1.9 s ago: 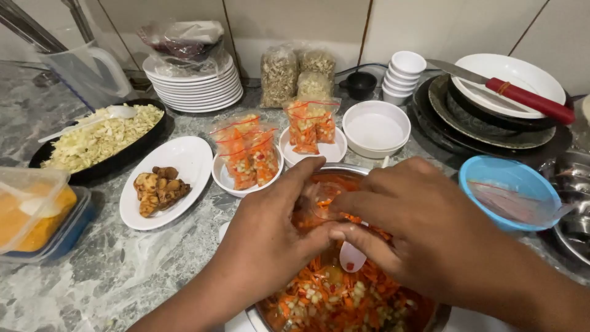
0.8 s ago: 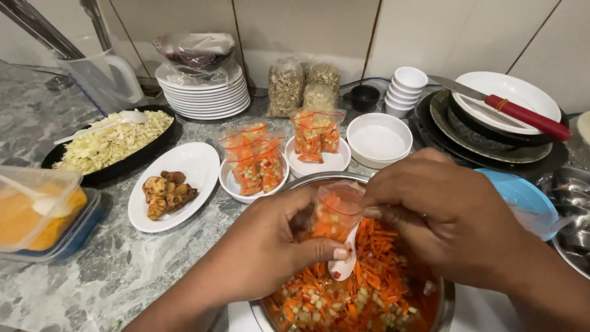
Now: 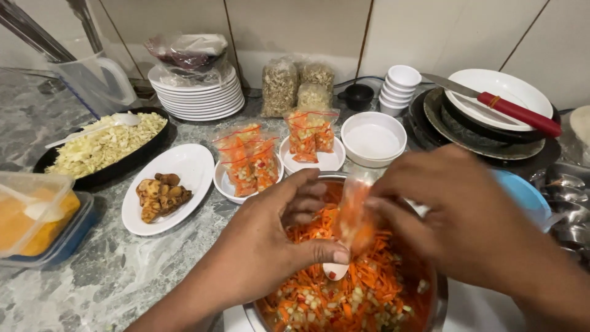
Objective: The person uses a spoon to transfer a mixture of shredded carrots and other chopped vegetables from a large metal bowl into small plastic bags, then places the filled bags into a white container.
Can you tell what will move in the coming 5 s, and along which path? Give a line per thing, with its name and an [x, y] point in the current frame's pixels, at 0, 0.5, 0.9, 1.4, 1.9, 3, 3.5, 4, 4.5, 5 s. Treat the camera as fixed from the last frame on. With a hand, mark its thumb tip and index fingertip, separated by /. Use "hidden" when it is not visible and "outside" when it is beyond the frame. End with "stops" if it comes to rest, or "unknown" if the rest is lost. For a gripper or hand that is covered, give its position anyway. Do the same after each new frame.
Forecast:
white plastic spoon: [336, 268] [336, 268] [338, 256] [334, 252] [329, 272] [388, 199] [363, 213] [364, 210] [363, 211] [366, 205]
small zip bag of chopped vegetables: [356, 217] [326, 215] [295, 185] [298, 178] [312, 193] [329, 216] [335, 225] [332, 226] [330, 228] [335, 226]
left hand: [347, 260]/[318, 169] [333, 242]/[341, 220] [315, 198]/[312, 167] [316, 198]/[300, 171] [327, 216]/[317, 181] [352, 246]/[339, 191] [356, 250]/[342, 196] [345, 246]/[336, 194] [342, 246]/[335, 197] [350, 247]/[336, 199]
right hand: [371, 211]/[368, 206] [329, 234]/[329, 224] [350, 236]/[360, 235] [362, 243]/[363, 242] [356, 260]/[352, 269] [422, 179]/[423, 177] [396, 217]/[409, 205] [363, 199]/[405, 211] [354, 205]/[407, 213] [351, 199]/[415, 209]

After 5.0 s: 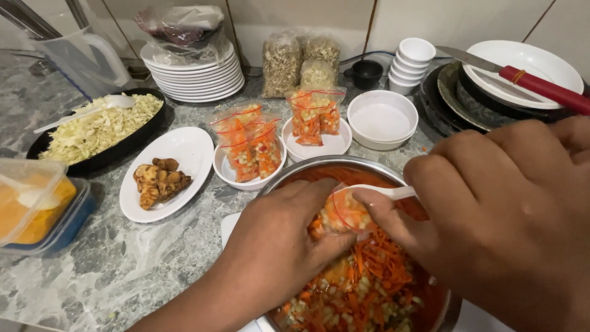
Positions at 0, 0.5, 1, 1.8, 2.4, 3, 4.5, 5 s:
white plastic spoon: [373, 192] [372, 195] [370, 189] [379, 189] [378, 190] [345, 225] [335, 241] [359, 198]
small zip bag of chopped vegetables: [339, 214] [336, 219] [340, 217] [334, 221] [335, 218] [298, 173] [293, 167] [295, 167]
left hand: [355, 236]/[340, 185] [356, 235]/[346, 193] [363, 237]/[343, 207] [361, 240]/[340, 214] [366, 237]/[346, 205] [328, 189]/[323, 163] [323, 179]/[316, 164] [324, 181]/[319, 166]
right hand: [357, 185]/[429, 196] [340, 201]/[447, 193] [374, 182]/[431, 183] [346, 213]/[474, 184] [378, 196]/[435, 181] [409, 258]/[390, 239] [395, 277]/[370, 258] [426, 261]/[394, 213]

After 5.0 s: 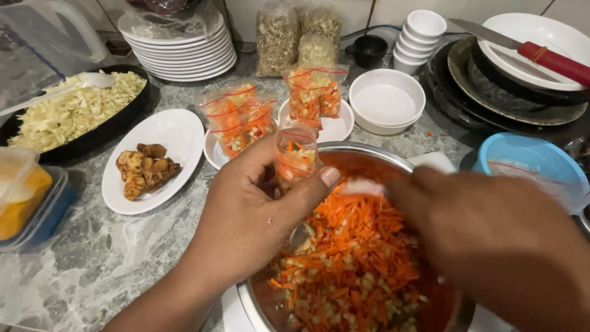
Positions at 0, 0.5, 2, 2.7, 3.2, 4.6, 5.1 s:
white plastic spoon: [363, 188] [370, 281] [357, 228] [366, 212] [427, 268] [422, 256] [430, 279]
left hand: [330, 173]/[323, 156] [335, 175]/[326, 171] [333, 176]/[326, 162] [334, 177]/[320, 179] [331, 178]/[325, 156] stops
right hand: [435, 256]/[402, 205] [428, 309]/[436, 286] [416, 248]/[418, 244] [396, 236]/[405, 251] [461, 270]/[480, 276] [443, 262]/[476, 268] [454, 265]/[505, 292]

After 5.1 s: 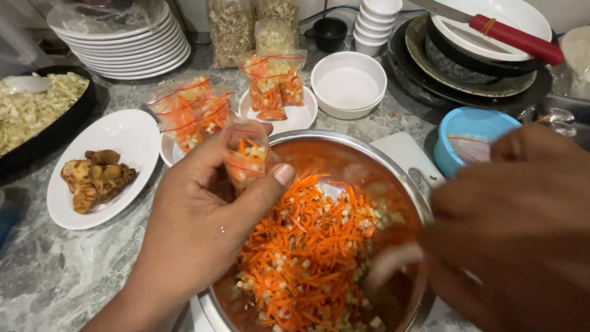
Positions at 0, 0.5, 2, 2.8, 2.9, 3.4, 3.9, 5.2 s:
white plastic spoon: [395, 261] [384, 303] [292, 231] [322, 259] [330, 216] [316, 248] [329, 235] [289, 137]
left hand: [284, 171]/[275, 145] [286, 173]/[276, 144] [287, 172]/[275, 146] [287, 170]/[280, 145] [287, 170]/[277, 153] [288, 173]/[278, 149] [288, 175]/[283, 143] [282, 179]/[289, 113]
right hand: [415, 244]/[464, 265] [410, 308]/[410, 279] [334, 237]/[332, 237] [372, 265]/[367, 262] [373, 236]/[380, 230] [339, 247]/[359, 249] [368, 218]/[388, 229] [388, 247]/[382, 177]

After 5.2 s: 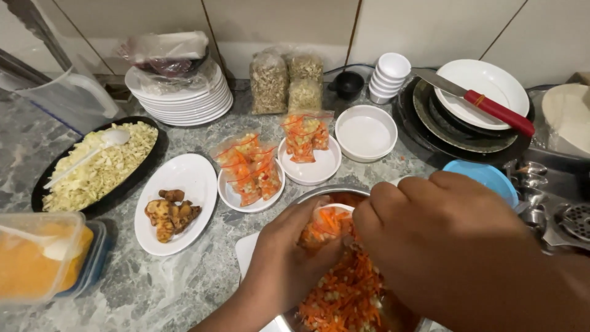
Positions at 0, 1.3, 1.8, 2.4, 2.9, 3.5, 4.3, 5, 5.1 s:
white plastic spoon: [337, 208] [367, 196] [372, 246] [367, 262] [366, 237] [331, 260] [311, 268] [354, 242] [369, 223]
small zip bag of chopped vegetables: [323, 227] [322, 227] [301, 157] [315, 151] [300, 139] stops
left hand: [336, 240]/[342, 200] [348, 238]/[337, 201] [345, 162]/[331, 141] [337, 142]/[330, 123] [338, 151]/[326, 122] [316, 204]/[323, 183] [312, 199]/[320, 179] [313, 203]/[320, 179] [314, 204]/[320, 181]
right hand: [401, 283]/[399, 246] [353, 206]/[426, 214] [390, 264]/[398, 227] [382, 258]/[394, 253] [401, 263]/[396, 245] [384, 291]/[330, 261] [363, 275]/[342, 268] [395, 267]/[379, 247] [415, 250]/[397, 229]

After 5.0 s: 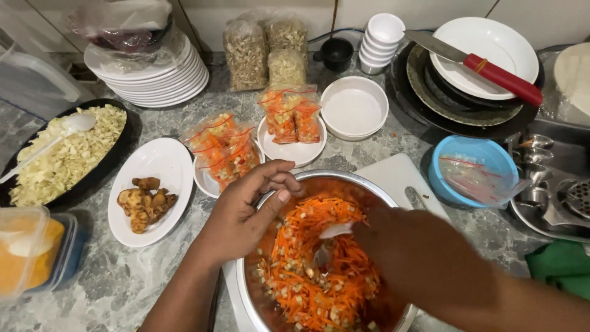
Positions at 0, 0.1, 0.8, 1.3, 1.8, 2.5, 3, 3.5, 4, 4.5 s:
white plastic spoon: [336, 231] [353, 210] [343, 245] [341, 223] [352, 242] [352, 242] [352, 242] [352, 242] [352, 242] hidden
large metal bowl of shredded carrots: [328, 256] [327, 257] [315, 241] [330, 246] stops
small empty clear zip bag: hidden hidden hidden hidden hidden [470, 171] [473, 164] [474, 164] [322, 215] [302, 215]
left hand: [285, 194]/[294, 166] [286, 195]/[293, 167] [273, 187]/[274, 158] [293, 198]/[296, 168] [294, 197]/[298, 172] [294, 199]/[298, 173] [295, 197]/[300, 173] [304, 209]/[308, 175] [312, 229]/[298, 189] [294, 198]/[283, 170]
right hand: [380, 256]/[364, 234] [402, 238]/[383, 215] [381, 256]/[375, 246] [383, 238]/[374, 235] [490, 189]/[482, 160] [485, 170]/[470, 173] [485, 167]/[476, 167] [496, 148]/[467, 139] [374, 159]/[349, 150] [317, 227]/[324, 229]

